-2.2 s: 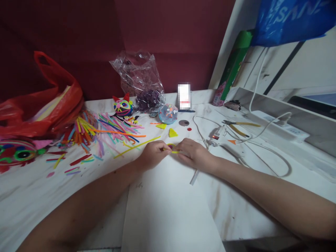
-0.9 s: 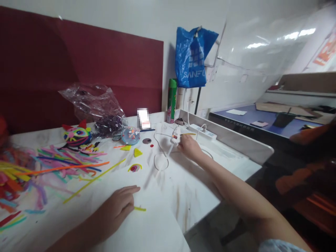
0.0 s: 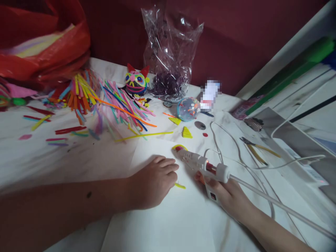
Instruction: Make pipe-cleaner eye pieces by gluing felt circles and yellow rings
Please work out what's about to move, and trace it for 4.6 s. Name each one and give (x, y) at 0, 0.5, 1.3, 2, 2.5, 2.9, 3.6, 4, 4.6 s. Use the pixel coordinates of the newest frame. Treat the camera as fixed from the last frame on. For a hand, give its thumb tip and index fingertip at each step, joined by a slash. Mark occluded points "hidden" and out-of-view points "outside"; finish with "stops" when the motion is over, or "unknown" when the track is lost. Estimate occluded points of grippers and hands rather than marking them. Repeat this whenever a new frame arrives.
white hot glue gun: (206, 169) (204, 165) (203, 164) (204, 165) (227, 160) (210, 165) (208, 164) (213, 164) (208, 163)
right hand: (205, 175)/(199, 183) (202, 173)/(200, 181) (202, 172)/(201, 181) (203, 174)/(200, 182) (223, 167)/(213, 172) (210, 172)/(204, 182) (208, 171)/(204, 182) (213, 172)/(210, 185) (206, 170)/(204, 181)

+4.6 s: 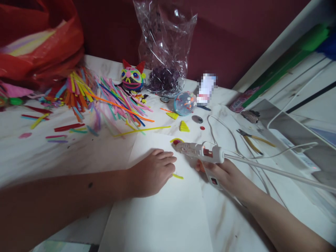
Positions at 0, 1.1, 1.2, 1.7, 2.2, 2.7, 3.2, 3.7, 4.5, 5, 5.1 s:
white hot glue gun: (203, 153) (206, 154) (206, 154) (208, 155) (209, 154) (211, 155) (222, 151) (211, 155) stops
right hand: (202, 160)/(200, 171) (206, 162)/(205, 174) (206, 162)/(205, 174) (208, 162)/(208, 175) (210, 163)/(211, 175) (212, 165)/(212, 176) (220, 160)/(219, 172) (212, 164)/(212, 175) stops

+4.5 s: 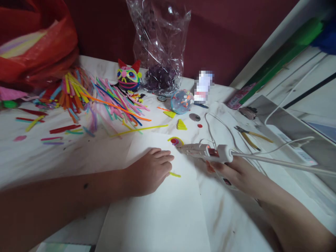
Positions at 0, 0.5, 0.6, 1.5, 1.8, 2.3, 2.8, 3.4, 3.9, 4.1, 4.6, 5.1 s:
white hot glue gun: (210, 153) (208, 153) (209, 153) (228, 133) (233, 127) (219, 135) (223, 135) stops
short yellow pipe cleaner: (175, 175) (175, 175) (175, 175) (175, 175) (175, 175) (175, 175) (177, 162) (178, 154) (171, 146) stops
left hand: (168, 172)/(167, 173) (168, 172)/(167, 172) (168, 172)/(167, 172) (167, 171)/(167, 173) (167, 168)/(165, 174) (166, 167)/(165, 172) (168, 159)/(167, 164) (143, 127)/(148, 132) (163, 163)/(165, 160) (162, 163)/(165, 158) stops

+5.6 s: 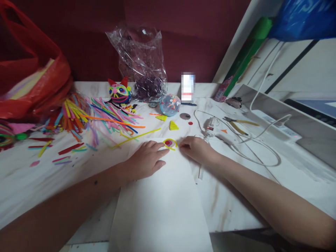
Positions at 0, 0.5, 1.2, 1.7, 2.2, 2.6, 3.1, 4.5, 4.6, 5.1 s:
left hand: (163, 162)/(169, 153) (165, 145)/(164, 147) (170, 144)/(165, 147) (170, 144)/(166, 147) (170, 144)/(166, 148) (170, 144)/(166, 148) (167, 141)/(166, 145) (167, 148)/(167, 149) (166, 148)/(167, 149) (162, 141)/(166, 142)
right hand: (183, 148)/(179, 149) (182, 147)/(178, 148) (182, 147)/(177, 148) (180, 148)/(176, 150) (180, 147)/(175, 150) (179, 148)/(174, 150) (178, 149)/(174, 151) (183, 145)/(175, 145) (183, 146)/(176, 147) (180, 148)/(171, 147)

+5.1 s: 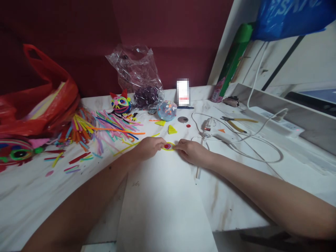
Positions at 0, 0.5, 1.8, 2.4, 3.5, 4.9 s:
white paper sheet: (165, 197) (165, 197) (165, 197) (166, 199) (183, 198) (186, 199)
left hand: (161, 145)/(166, 146) (162, 147)/(161, 145) (156, 144)/(160, 143) (163, 151)/(164, 140) (165, 151)/(166, 145) (167, 151)/(166, 147)
right hand: (180, 151)/(171, 151) (180, 149)/(172, 144) (183, 143)/(177, 139) (181, 142)/(176, 133) (174, 147)/(173, 146) (175, 148)/(174, 147)

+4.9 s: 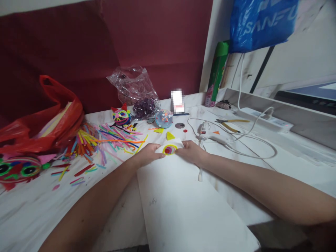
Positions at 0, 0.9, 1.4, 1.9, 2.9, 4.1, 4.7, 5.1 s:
white paper sheet: (186, 200) (183, 200) (182, 199) (178, 200) (171, 201) (172, 209) (175, 207) (163, 201)

